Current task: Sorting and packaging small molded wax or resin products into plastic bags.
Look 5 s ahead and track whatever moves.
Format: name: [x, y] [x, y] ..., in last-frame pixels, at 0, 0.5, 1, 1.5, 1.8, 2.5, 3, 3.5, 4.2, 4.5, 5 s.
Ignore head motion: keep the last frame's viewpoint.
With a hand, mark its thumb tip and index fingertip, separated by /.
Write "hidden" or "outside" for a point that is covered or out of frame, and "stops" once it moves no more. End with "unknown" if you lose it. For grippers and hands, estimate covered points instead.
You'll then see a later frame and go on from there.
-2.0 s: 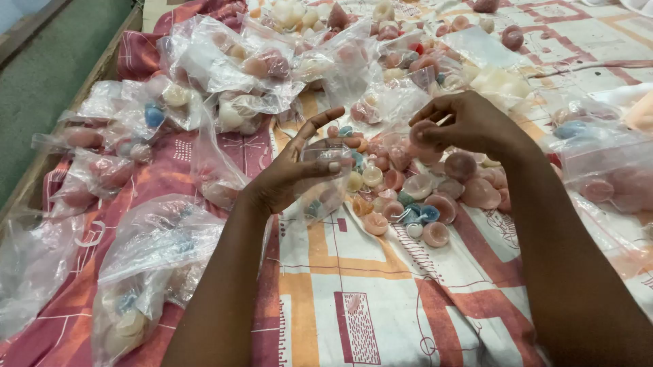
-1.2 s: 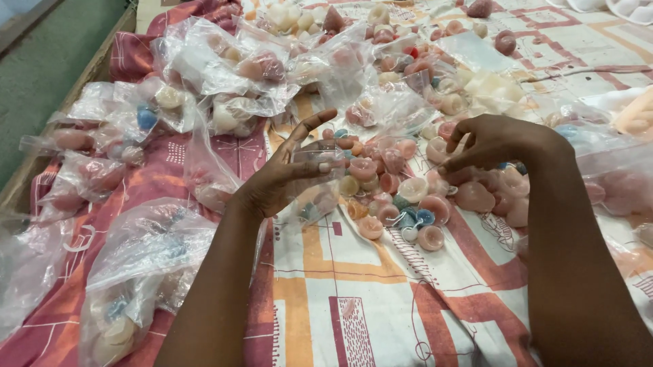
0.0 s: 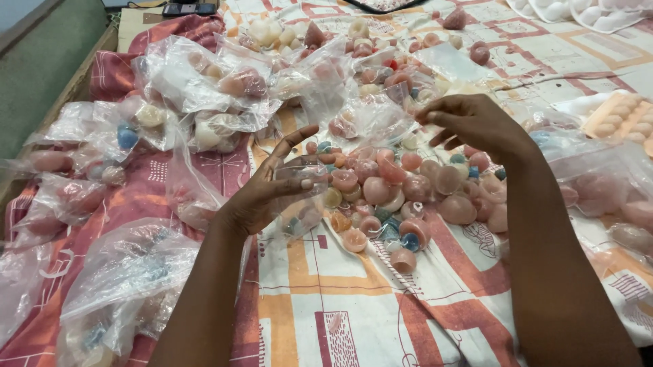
small clear zip bag with wax pieces: [301, 204] [305, 207] [313, 202] [304, 201] [298, 193] [309, 198] [328, 184] [327, 187] [322, 172] stops
cream dome-shaped wax piece: hidden [437, 116] [327, 148] [307, 217] [304, 207] [312, 215] [326, 203] [316, 206] [313, 189] stops
rose-pink cup-shaped wax piece: hidden hidden hidden hidden [395, 169] [308, 191] [320, 174] [330, 179] [327, 162] [320, 165] [324, 161]
left hand: [310, 187]/[314, 129] [313, 197]/[322, 130] [319, 197]/[323, 133] [308, 192]/[314, 123] [298, 167]/[297, 120] [316, 185]/[310, 118] [306, 162]/[304, 131] [299, 148]/[301, 131] [297, 144]/[295, 134] [292, 142]/[287, 130] [299, 145]/[297, 143]
right hand: [431, 115]/[421, 116] [430, 126]/[440, 106] [337, 155]/[329, 124] [380, 139]/[381, 130] [389, 178]/[385, 165] [325, 150]/[316, 140] [338, 162]/[344, 149] [353, 170]/[356, 163] [348, 140]/[343, 126] [351, 139]/[340, 117] [349, 132]/[345, 114]

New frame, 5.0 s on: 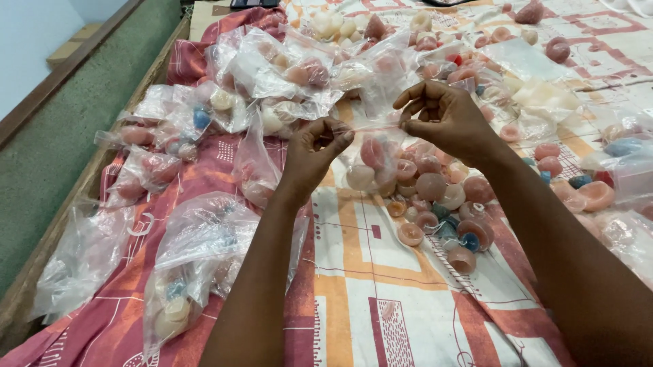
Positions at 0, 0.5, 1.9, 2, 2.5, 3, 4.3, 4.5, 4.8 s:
left hand: [351, 136]/[348, 134] [357, 143]/[355, 135] [368, 145]/[360, 140] [368, 146]/[361, 138] [365, 141]/[357, 135] [353, 133]/[349, 135] [366, 145]/[358, 139] [367, 147]/[361, 137] [366, 143]/[360, 135]
right hand: [403, 125]/[399, 107] [391, 135]/[394, 130] [376, 145]/[380, 135] [378, 141]/[381, 135] [377, 140]/[382, 132] [398, 129]/[407, 125] [385, 144]/[387, 135] [382, 143]/[386, 133] [380, 141]/[386, 133]

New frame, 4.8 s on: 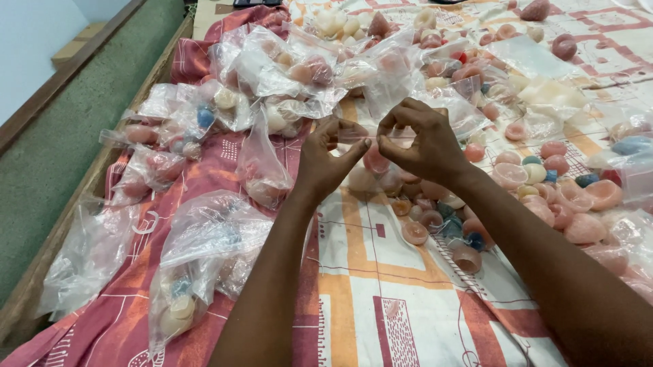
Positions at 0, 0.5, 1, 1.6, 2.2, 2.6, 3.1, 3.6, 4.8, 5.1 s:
small clear zip bag with wax pieces: [372, 166] [372, 165] [361, 163] [347, 166] [354, 174] [340, 205] [222, 209] [243, 209] stops
empty clear zip bag: hidden hidden hidden hidden hidden hidden [453, 115] [453, 115] [380, 126] [387, 122]
cream dome-shaped wax piece: [361, 178] [360, 177] [344, 172] [330, 182] [339, 188] [310, 191] [273, 195] [232, 199] stops
rose-pink cup-shaped wax piece: [375, 158] [377, 158] [365, 158] [354, 169] [357, 176] [334, 211] [289, 217] [244, 224] stops
left hand: [368, 143]/[362, 135] [358, 133]/[353, 134] [340, 120]/[337, 129] [332, 119]/[325, 127] [332, 127]/[329, 138] [338, 82]/[333, 96] [268, 74]/[265, 85] [349, 159]/[349, 143] [331, 135]/[326, 131] [338, 128]/[347, 131]
right hand: [381, 141]/[387, 133] [381, 136]/[385, 129] [383, 136]/[393, 131] [382, 144]/[399, 148] [372, 150]/[383, 149] [354, 161]/[354, 176] [278, 262]/[255, 247] [393, 148]/[390, 137] [427, 102]/[423, 117] [432, 92]/[418, 101]

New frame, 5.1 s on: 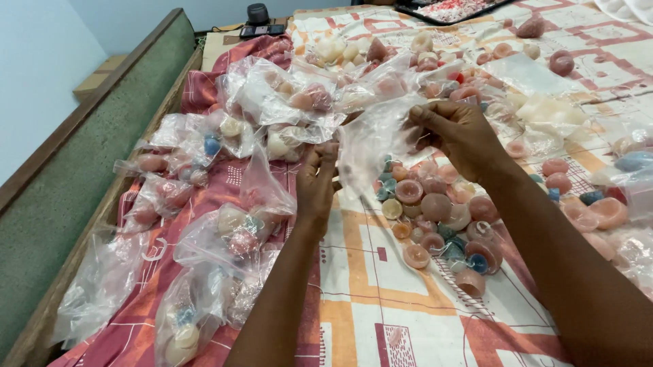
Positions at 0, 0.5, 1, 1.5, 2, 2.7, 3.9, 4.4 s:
empty clear zip bag: [375, 143] [385, 132] [378, 144] [379, 152] [389, 151] [389, 161] [365, 136] [365, 160]
left hand: [331, 148]/[341, 150] [370, 175]/[360, 163] [342, 161]/[340, 163] [348, 159]/[343, 150] [347, 156]/[350, 152] [344, 153]/[339, 135] [325, 152]/[320, 132] [332, 145]/[328, 140]
right hand: [419, 111]/[407, 120] [421, 112]/[408, 100] [421, 114]/[414, 115] [412, 142]/[405, 140] [425, 122]/[395, 113] [419, 147]/[426, 162] [375, 165]/[379, 156] [406, 132]/[398, 137]

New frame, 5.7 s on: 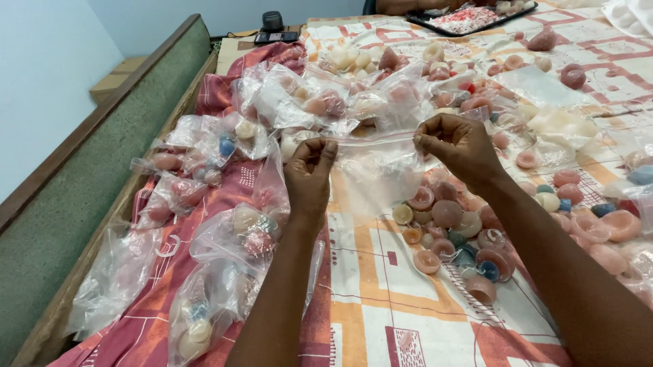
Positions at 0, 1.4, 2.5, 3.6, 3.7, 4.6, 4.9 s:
empty clear zip bag: [375, 171] [379, 181] [379, 187] stops
left hand: [333, 145]/[333, 145] [362, 156]/[360, 155] [369, 159]/[368, 156] [370, 160]/[368, 151] [374, 162]/[371, 154] [368, 157]/[365, 153] [369, 158]/[366, 154]
right hand: [419, 139]/[419, 139] [402, 153]/[402, 150] [392, 159]/[393, 155] [384, 165]/[387, 158] stops

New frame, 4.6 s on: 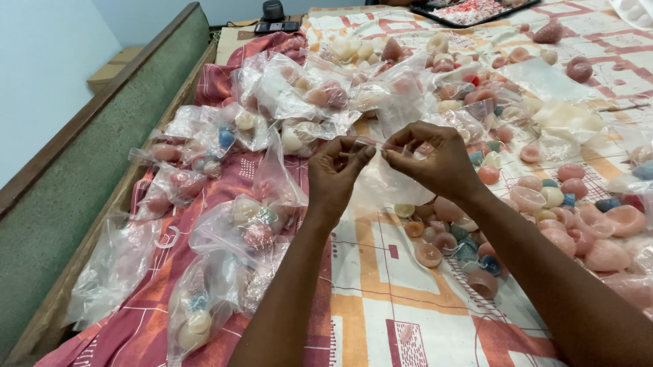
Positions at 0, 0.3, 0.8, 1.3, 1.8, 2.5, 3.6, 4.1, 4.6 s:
empty clear zip bag: [382, 180] [382, 181] [380, 181] [384, 182] [385, 181] [384, 183] [356, 168] [367, 176] [370, 178]
left hand: [372, 151]/[369, 147] [374, 152]/[370, 148] [370, 149]/[369, 146] [377, 151]/[373, 147] [375, 151]/[375, 147] [366, 146]/[364, 146] [341, 139]/[337, 141] [357, 145]/[352, 143] [367, 150]/[364, 149]

